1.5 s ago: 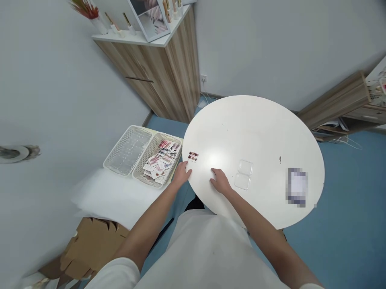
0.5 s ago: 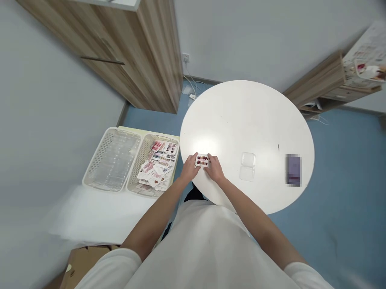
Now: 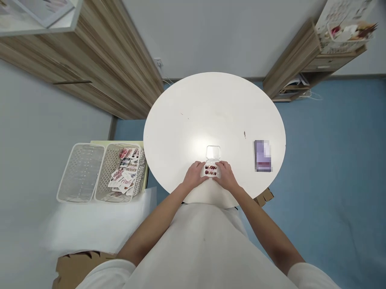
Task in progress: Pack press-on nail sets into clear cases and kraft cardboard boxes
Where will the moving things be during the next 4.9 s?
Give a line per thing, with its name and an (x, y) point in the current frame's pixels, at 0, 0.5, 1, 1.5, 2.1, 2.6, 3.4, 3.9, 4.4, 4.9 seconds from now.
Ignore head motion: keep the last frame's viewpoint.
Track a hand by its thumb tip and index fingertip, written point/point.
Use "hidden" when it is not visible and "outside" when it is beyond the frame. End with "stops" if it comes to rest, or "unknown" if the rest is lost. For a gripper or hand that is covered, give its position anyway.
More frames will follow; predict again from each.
press-on nail set on white card: (210, 169) (214, 167) (214, 171) (207, 186) (204, 202) (206, 201) (220, 195) (241, 188) (244, 187) (242, 183)
clear hinged plastic case: (212, 159) (214, 162) (213, 166) (208, 180) (206, 194) (206, 199) (220, 194) (241, 187) (243, 187) (242, 183)
left hand: (208, 178)/(206, 164) (210, 175)/(209, 161) (210, 174)/(206, 168) (202, 183)/(201, 180) (198, 197)/(201, 192) (199, 196)/(202, 191) (212, 191)/(215, 187) (236, 195)/(235, 190) (241, 194)/(238, 189) (237, 189)/(233, 183)
right hand: (215, 178)/(215, 164) (217, 175)/(216, 161) (217, 175)/(218, 163) (214, 192)/(216, 176) (215, 188)/(214, 179) (221, 195)/(216, 185) (228, 198)/(229, 185) (247, 193)/(245, 178) (250, 191)/(247, 177) (247, 188)/(247, 177)

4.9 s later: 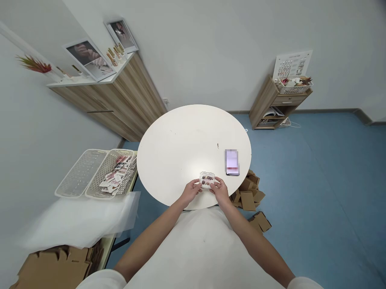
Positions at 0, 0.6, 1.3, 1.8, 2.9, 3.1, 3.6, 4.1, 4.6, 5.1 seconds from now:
press-on nail set on white card: (207, 180) (201, 178) (167, 170) (148, 163) (146, 159) stops
clear hinged plastic case: (207, 180) (201, 178) (167, 170) (148, 163) (146, 159) stops
left hand: (202, 184)/(202, 183) (196, 185)/(195, 178) (164, 178)/(163, 170) (145, 168)/(145, 164) (147, 166)/(141, 160) (147, 170)/(140, 165) (149, 196)/(150, 192) (126, 218)/(129, 213) (92, 239)/(96, 229) (82, 218)/(92, 215)
right hand: (211, 184)/(214, 178) (205, 183)/(209, 177) (171, 176)/(176, 169) (152, 169)/(157, 162) (147, 168)/(155, 157) (147, 173)/(156, 160) (155, 195)/(157, 185) (133, 216)/(134, 210) (102, 236)/(106, 229) (102, 223)/(102, 211)

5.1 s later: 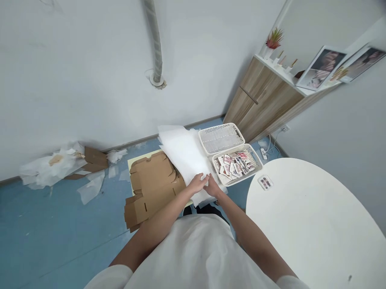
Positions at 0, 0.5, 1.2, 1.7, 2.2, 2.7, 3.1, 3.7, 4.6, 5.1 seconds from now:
white foam wrapping sheet: (188, 161) (188, 164) (189, 163) (193, 164) (196, 163) (206, 166) (234, 179) (266, 221) (261, 220) (261, 220)
left hand: (208, 178)/(204, 175) (201, 171)/(202, 175) (198, 170)/(199, 172) unknown
right hand: (203, 188)/(205, 175) (198, 190)/(196, 175) (202, 168)/(202, 162) (199, 172)/(200, 168) (199, 172)/(204, 162) (222, 175)/(224, 163) (267, 208)/(264, 201) (302, 276)/(307, 266) (289, 268)/(293, 259) (281, 245)/(285, 237)

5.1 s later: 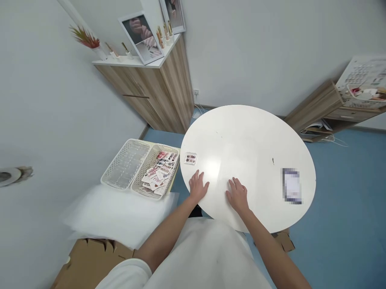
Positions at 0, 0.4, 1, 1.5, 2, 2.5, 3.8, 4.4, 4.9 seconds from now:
press-on nail set on white card: (191, 158) (191, 158) (217, 176) (235, 198) (235, 203) (234, 200) hidden hidden hidden
clear hinged plastic case: (191, 158) (191, 158) (217, 176) (235, 198) (235, 202) (234, 199) hidden hidden hidden
white foam wrapping sheet: (221, 173) (221, 173) (221, 173) (221, 173) (221, 173) (221, 173) (229, 171) (229, 172) (228, 177)
left hand: (208, 183)/(204, 174) (188, 163)/(184, 158) (211, 183)/(211, 175) (229, 206)/(230, 197) (229, 214)/(232, 199) (228, 215)/(233, 202) (235, 193)/(240, 181) (233, 198)/(236, 185) (230, 210)/(232, 197)
right hand: (230, 192)/(229, 182) (195, 171)/(198, 163) (221, 186)/(222, 177) (243, 211)/(239, 201) (237, 216)/(236, 202) (239, 210)/(236, 204) (243, 184)/(240, 183) (239, 196)/(240, 184) (237, 209)/(233, 201)

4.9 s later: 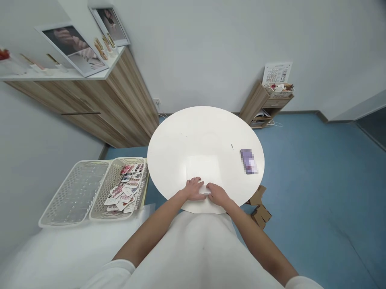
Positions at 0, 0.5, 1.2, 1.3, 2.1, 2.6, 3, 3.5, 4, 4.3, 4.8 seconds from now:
left hand: (205, 198)/(205, 186) (196, 184)/(197, 184) (190, 180)/(189, 182) (190, 180)/(189, 181) (203, 194)/(206, 183) (199, 192)/(195, 179) unknown
right hand: (211, 195)/(207, 190) (210, 185)/(208, 182) (214, 177)/(214, 174) (214, 177)/(213, 174) (216, 182)/(218, 183) (209, 185)/(207, 182) (204, 190)/(203, 184) (202, 190)/(201, 185) (203, 186)/(202, 185) (204, 189)/(203, 181) (203, 207)/(199, 188)

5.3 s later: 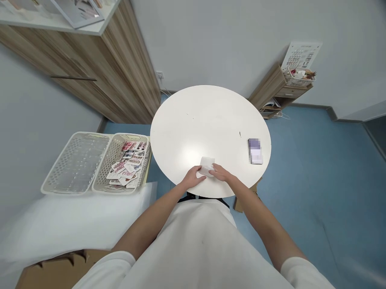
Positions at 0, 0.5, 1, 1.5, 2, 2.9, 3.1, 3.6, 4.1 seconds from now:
white foam wrapping sheet: (206, 166) (204, 166) (206, 166) (184, 156) (163, 143) stops
left hand: (204, 176)/(204, 168) (200, 168)/(194, 163) (201, 173)/(196, 167) (182, 164)/(178, 158) (161, 153)/(157, 145) (182, 193)/(181, 187) (179, 204)/(178, 197) (132, 257)/(130, 247) (120, 288)/outside
right hand: (210, 172)/(208, 173) (209, 162)/(211, 156) (211, 179)/(211, 171) (188, 168)/(188, 159) (165, 156)/(167, 146) (196, 191)/(192, 186) (195, 199)/(191, 194) (151, 240)/(148, 233) (112, 276)/(105, 262)

